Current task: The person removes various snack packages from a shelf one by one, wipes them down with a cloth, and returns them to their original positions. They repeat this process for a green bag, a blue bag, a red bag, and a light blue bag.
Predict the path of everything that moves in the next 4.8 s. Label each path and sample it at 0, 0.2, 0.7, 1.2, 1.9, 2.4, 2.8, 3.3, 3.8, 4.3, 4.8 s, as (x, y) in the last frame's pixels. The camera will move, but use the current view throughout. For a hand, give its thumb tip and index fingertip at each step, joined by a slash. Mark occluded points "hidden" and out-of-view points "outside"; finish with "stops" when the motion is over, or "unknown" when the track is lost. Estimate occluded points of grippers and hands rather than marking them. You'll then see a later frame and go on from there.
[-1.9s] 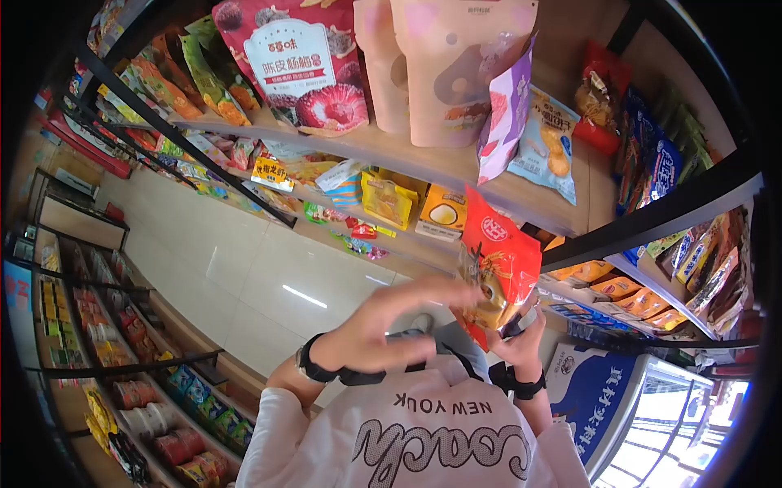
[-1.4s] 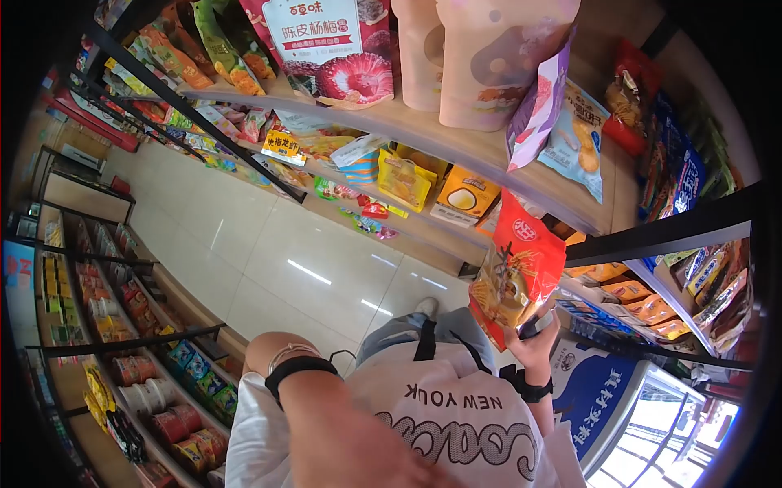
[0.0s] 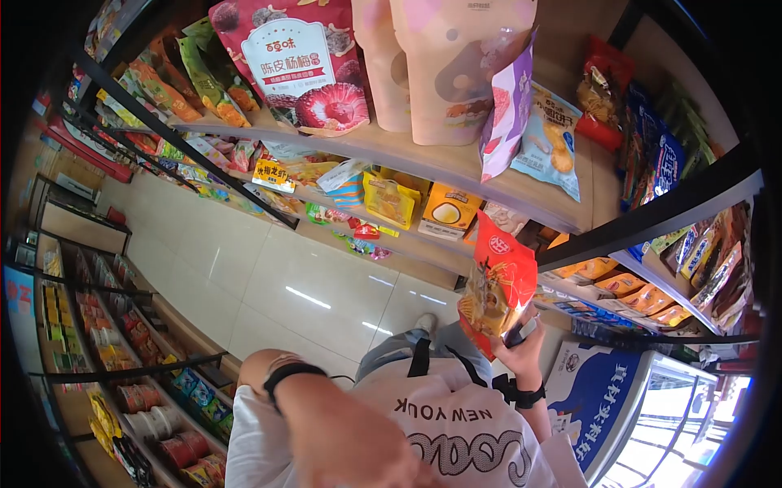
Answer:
red snack bag: (499, 285) (498, 287) (502, 292) (514, 310) (535, 323) (549, 324) (561, 325) (564, 327) (569, 324) (570, 317) (565, 311)
blue-gray cloth: (520, 329) (521, 331) (526, 330) (536, 347) (554, 357) (565, 363) (573, 368) (575, 369) (582, 366) (583, 360) (578, 355)
right hand: (493, 337)/(507, 307) (492, 337)/(506, 307) (496, 341)/(510, 310) (509, 359)/(522, 328) (528, 368)/(542, 338) unknown

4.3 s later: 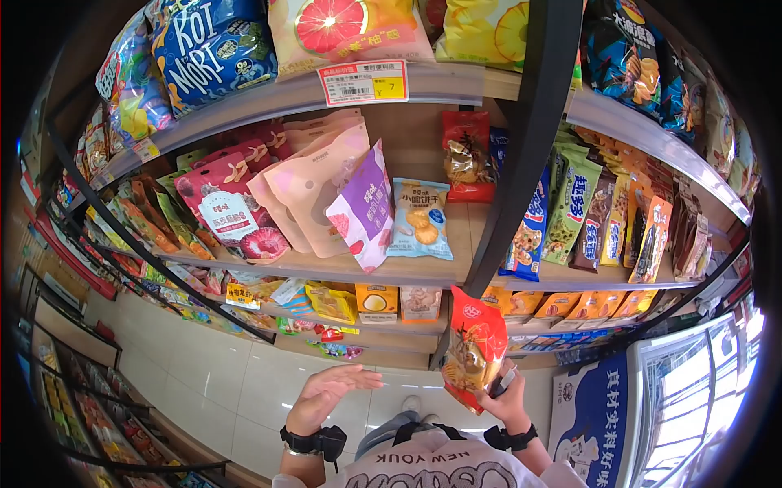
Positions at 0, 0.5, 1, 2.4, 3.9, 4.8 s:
red snack bag: (474, 349) (465, 346) (467, 345) (471, 345) (417, 332) (410, 341)
blue-gray cloth: (502, 379) (493, 377) (493, 377) (498, 378) (456, 363) (395, 374)
left hand: (334, 396)/(362, 366) (335, 394)/(373, 364) (325, 390)/(360, 361) (330, 392)/(363, 362) (405, 373)/(403, 335) (408, 387)/(398, 359)
right hand: (476, 393)/(485, 370) (465, 390)/(480, 365) (466, 389)/(479, 365) (470, 390)/(480, 363) (432, 385)/(430, 349) (407, 385)/(393, 369)

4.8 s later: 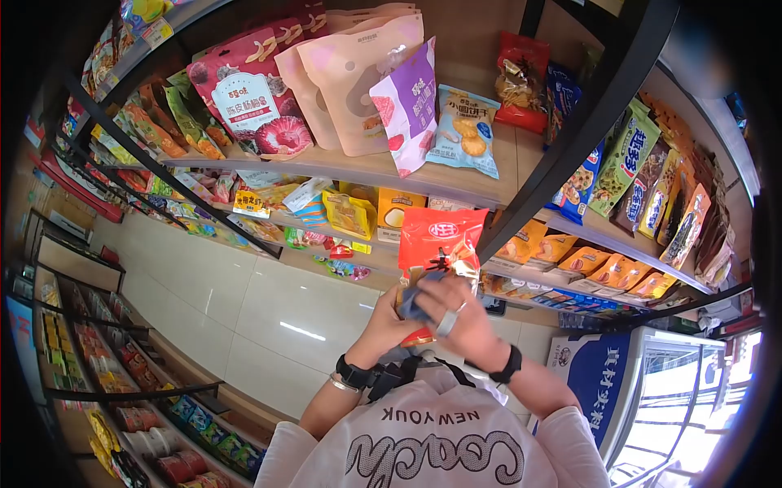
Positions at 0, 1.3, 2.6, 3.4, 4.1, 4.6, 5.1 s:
red snack bag: (440, 262) (424, 281) (404, 288) (448, 318) (437, 302) (411, 288) (467, 268)
blue-gray cloth: (423, 299) (445, 285) (470, 331) (485, 343) (470, 313) (465, 318) (485, 316)
left hand: (431, 317)/(424, 282) (429, 330)/(424, 296) (410, 324)/(403, 301) (432, 340)/(428, 301) (441, 352)/(435, 316) (431, 341)/(412, 307) (445, 321)/(446, 273)
right hand: (432, 314)/(422, 292) (441, 308)/(440, 288) (467, 330)/(468, 317) (472, 344)/(473, 327) (461, 329)/(464, 312) (458, 332)/(469, 307) (446, 337)/(461, 285)

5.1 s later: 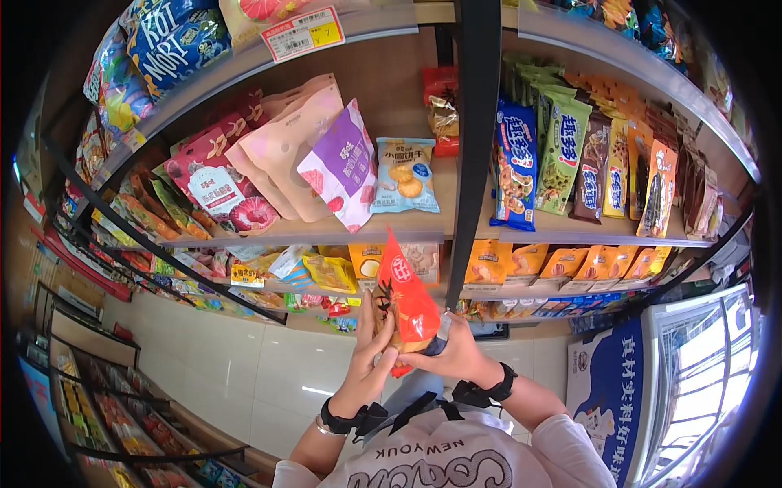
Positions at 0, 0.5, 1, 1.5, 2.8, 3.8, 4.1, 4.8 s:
red snack bag: (407, 299) (401, 229) (387, 120) (447, 107) (442, 132) stops
light blue biscuit bag: (404, 174) (404, 174) (404, 174) (404, 174) (410, 173) (400, 158) (404, 144) (403, 122)
blue-gray cloth: (435, 339) (462, 264) (505, 248) (518, 270) (440, 293) (449, 265) (429, 266) (444, 282)
left hand: (396, 349)/(391, 307) (412, 286)/(375, 208) (399, 154)/(378, 140) (454, 129)/(437, 124) (420, 171)/(376, 138) (397, 158)/(382, 113) (402, 148)/(397, 110) (399, 132)/(402, 101)
right hand: (402, 364)/(407, 315) (426, 286)/(433, 246) (486, 259)/(497, 236) (505, 274)/(512, 257) (429, 306)/(432, 282) (437, 276)/(443, 253) (419, 276)/(425, 252) (436, 293)/(442, 270)

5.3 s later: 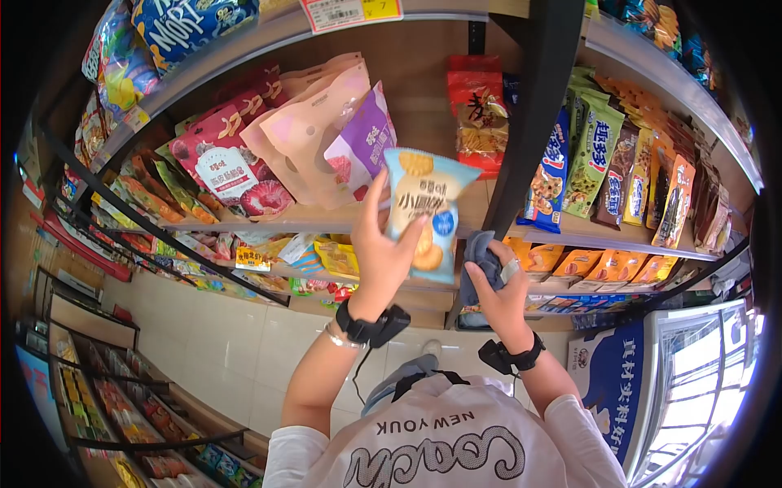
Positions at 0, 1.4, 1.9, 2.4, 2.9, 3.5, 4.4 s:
light blue biscuit bag: (424, 213) (408, 308) (413, 329) (434, 342) (434, 336) (430, 351) (454, 336)
blue-gray cloth: (483, 262) (409, 298) (416, 309) (426, 366) (457, 354) (468, 358) (461, 372)
left hand: (421, 215)/(382, 168) (418, 338)/(412, 312) (424, 352)/(417, 325) (434, 368)/(428, 343) (438, 354)/(434, 339) (432, 363)/(430, 345) (447, 369)/(451, 335)
right hand: (466, 269)/(481, 246) (416, 331)/(400, 309) (418, 340)/(408, 316) (430, 379)/(425, 359) (450, 381)/(449, 363) (466, 360)/(468, 347) (456, 381)/(459, 365)

